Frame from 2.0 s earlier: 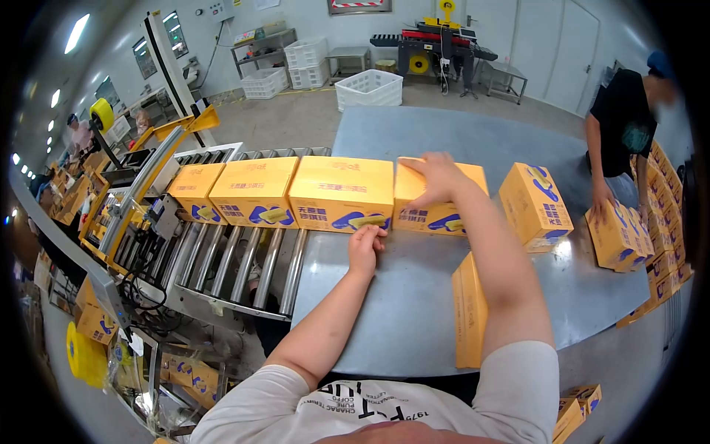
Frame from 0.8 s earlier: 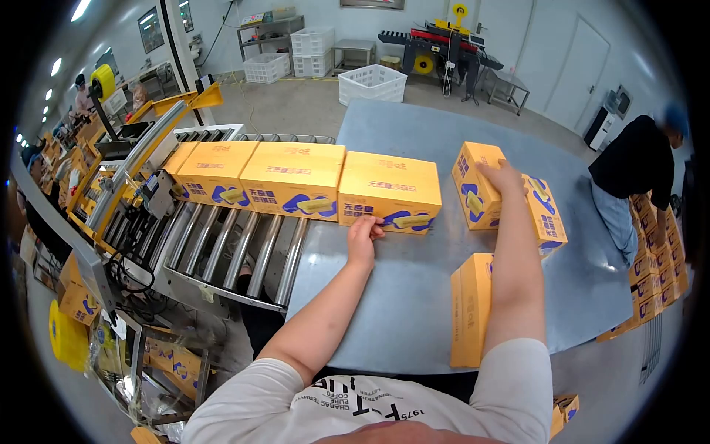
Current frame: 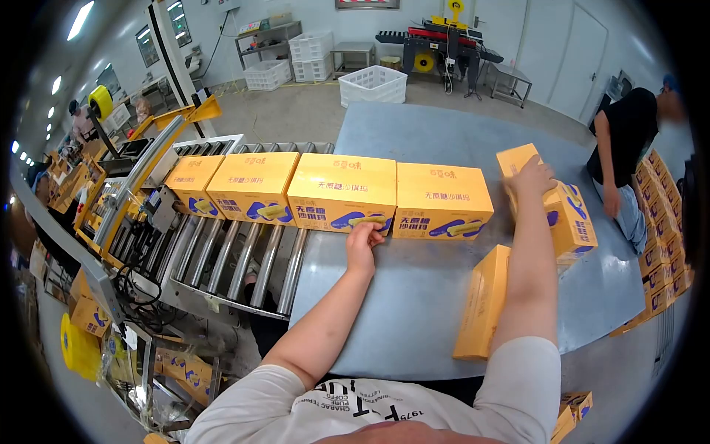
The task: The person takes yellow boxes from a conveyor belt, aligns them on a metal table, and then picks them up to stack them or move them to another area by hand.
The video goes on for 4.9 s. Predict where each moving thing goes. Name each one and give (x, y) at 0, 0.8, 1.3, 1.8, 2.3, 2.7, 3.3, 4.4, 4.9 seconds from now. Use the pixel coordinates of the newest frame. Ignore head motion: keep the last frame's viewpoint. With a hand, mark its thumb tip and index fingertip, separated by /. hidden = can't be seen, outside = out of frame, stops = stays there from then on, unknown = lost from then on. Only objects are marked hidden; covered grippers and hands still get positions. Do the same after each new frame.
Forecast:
yellow carton: (524, 178) (554, 212) (554, 212) (554, 212) hidden hidden hidden hidden hidden
yellow carton: (344, 193) (344, 193) (425, 206) (547, 229) stops
yellow carton: (253, 189) (253, 189) (253, 189) (341, 195) (364, 205) (411, 193) (519, 188) (500, 192) (500, 192)
left hand: (368, 223)/(377, 226) (370, 223)/(379, 228) (373, 226)/(377, 238) (363, 223)/(368, 228) (332, 214)/(318, 212) (388, 228)/(388, 216) (399, 238)/(404, 242) (392, 231)/(398, 236) (391, 230)/(397, 234)
right hand: (510, 174)/(536, 160) (439, 160)/(467, 137) (406, 214)/(399, 160) (395, 172)/(411, 148) (391, 177)/(390, 163) (385, 204)/(389, 190) (478, 181)/(492, 170) (440, 192)/(448, 181) (471, 178)/(472, 175)

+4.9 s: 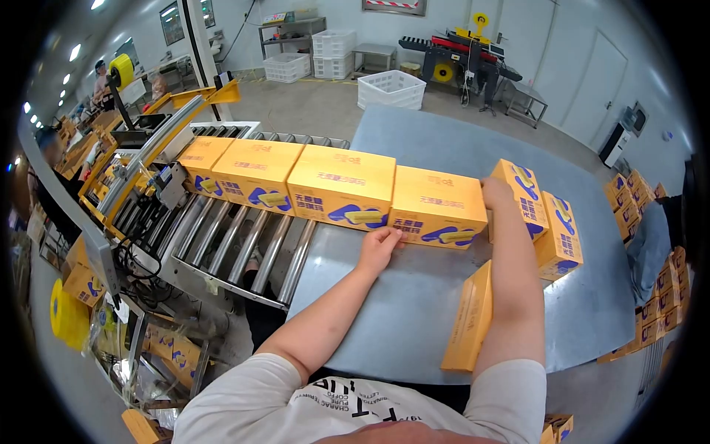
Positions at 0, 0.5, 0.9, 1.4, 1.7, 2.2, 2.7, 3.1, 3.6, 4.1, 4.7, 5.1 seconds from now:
yellow carton: (438, 206) (440, 204) (433, 210) (492, 195) (493, 216) (493, 216) (493, 216) (493, 216) (493, 216) (493, 216) hidden hidden
yellow carton: (342, 186) (342, 186) (342, 186) (342, 186) (407, 196) (461, 200) (569, 233) stops
yellow carton: (259, 174) (259, 174) (259, 174) (259, 174) (259, 174) (259, 174) (382, 196) (448, 192) (537, 211) stops
yellow carton: (205, 165) (205, 165) (205, 165) (205, 165) (205, 165) (205, 165) (205, 165) (205, 165) (205, 165) (360, 203) (391, 200) (455, 209)
left hand: (398, 232)/(404, 236) (389, 225)/(397, 230) (386, 223)/(393, 227) (384, 223)/(391, 227) (389, 227)/(397, 233) (379, 223)/(382, 229) (364, 213)/(352, 209) (390, 227)/(392, 229) (383, 223)/(390, 229) (344, 219)/(348, 216) (368, 216)/(367, 208) (403, 234)/(406, 246)
right hand: (480, 191)/(482, 187) (426, 212)/(431, 167) (425, 192)/(438, 161) (512, 187)/(522, 179) (451, 187)/(457, 158) (426, 169)/(456, 139) (375, 234)/(371, 197) (405, 189)/(418, 178) (452, 162)/(458, 163) (421, 159)/(416, 152) (386, 204)/(389, 201) (412, 200)/(424, 200)

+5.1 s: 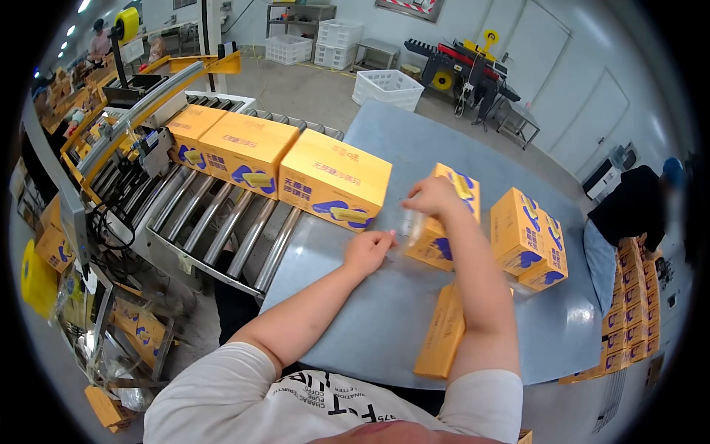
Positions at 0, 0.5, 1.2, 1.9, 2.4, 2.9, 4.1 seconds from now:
yellow carton: (446, 216) (496, 229) stops
yellow carton: (334, 180) (334, 180) (334, 180) (466, 227) (474, 230) (479, 222) (479, 222)
yellow carton: (248, 152) (248, 152) (248, 152) (248, 152) (248, 152) (248, 152) (480, 221)
left hand: (391, 235)/(392, 246) (386, 227)/(389, 240) (378, 222)/(385, 232) (383, 223)/(388, 234) (373, 219)/(379, 229) (364, 214)/(370, 222) (370, 217)/(376, 226)
right hand: (404, 201)/(415, 203) (425, 180)/(436, 176) (419, 169)/(424, 176) (399, 223)/(410, 166) (436, 179)/(460, 149) (420, 197)/(422, 204) (432, 232)/(424, 175)

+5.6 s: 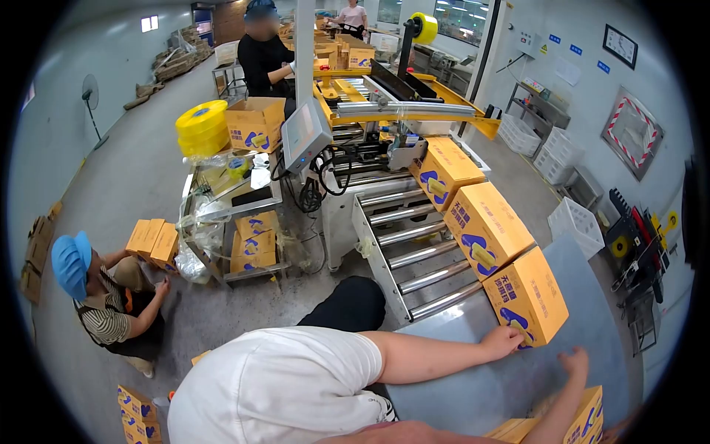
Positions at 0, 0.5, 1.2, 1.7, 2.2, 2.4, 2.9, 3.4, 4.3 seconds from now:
left hand: (524, 335)/(516, 346) (524, 337)/(518, 346) (524, 341)/(518, 349) (525, 343)/(517, 350) (525, 344)/(519, 351) (523, 344)/(518, 351) (523, 344)/(517, 352) (522, 348)/(517, 354) (522, 349)/(515, 355)
right hand: (559, 358)/(576, 350) (550, 369)/(564, 362) (548, 367)/(561, 357) (548, 367)/(561, 356) (547, 368)/(560, 356) (547, 367)/(561, 356) (549, 367)/(560, 359) (549, 368)/(561, 358) (550, 367)/(558, 364)

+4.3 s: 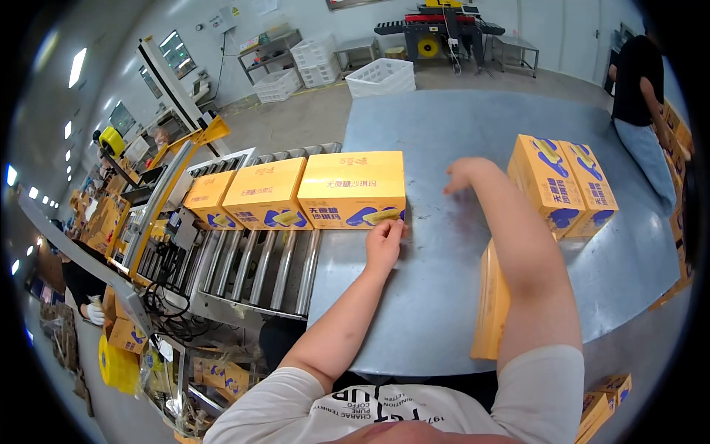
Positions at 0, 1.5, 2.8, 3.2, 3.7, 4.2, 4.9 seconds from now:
left hand: (399, 222)/(402, 230) (401, 222)/(403, 232) (398, 223)/(401, 228) (349, 210)/(413, 205) unknown
right hand: (447, 193)/(455, 179) (448, 193)/(451, 172) (446, 193)/(450, 173) (449, 192)/(453, 173) (450, 191)/(452, 172) (451, 168)/(453, 149) (441, 143)/(445, 138)

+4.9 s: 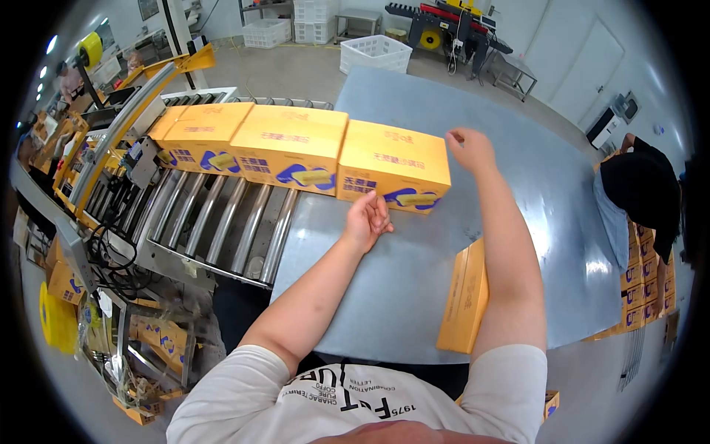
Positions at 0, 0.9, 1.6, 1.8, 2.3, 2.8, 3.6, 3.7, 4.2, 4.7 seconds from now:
yellow carton: (394, 166) (476, 152) (555, 195) stops
yellow carton: (291, 148) (291, 148) (291, 148) (398, 176) (464, 175) (493, 173) stops
yellow carton: (207, 139) (207, 139) (207, 139) (207, 139) (207, 139) (330, 158) (455, 162) (468, 164) (491, 178) (558, 212)
left hand: (371, 190)/(379, 214) (371, 192)/(388, 205) (376, 193)/(392, 207) (377, 197)/(391, 214) (377, 197)/(388, 213) (327, 189)/(344, 191) (390, 202)/(398, 201) (395, 206)/(402, 206) (387, 201)/(394, 202) (387, 199)/(394, 201)
right hand: (449, 137)/(451, 134) (441, 151)/(462, 101) (423, 127)/(427, 121) (404, 165)/(409, 132) (435, 158)/(454, 105) (408, 128)/(399, 129) (425, 171)/(435, 127) (434, 171)/(445, 128) (439, 153)/(467, 139) (532, 165)/(546, 157)

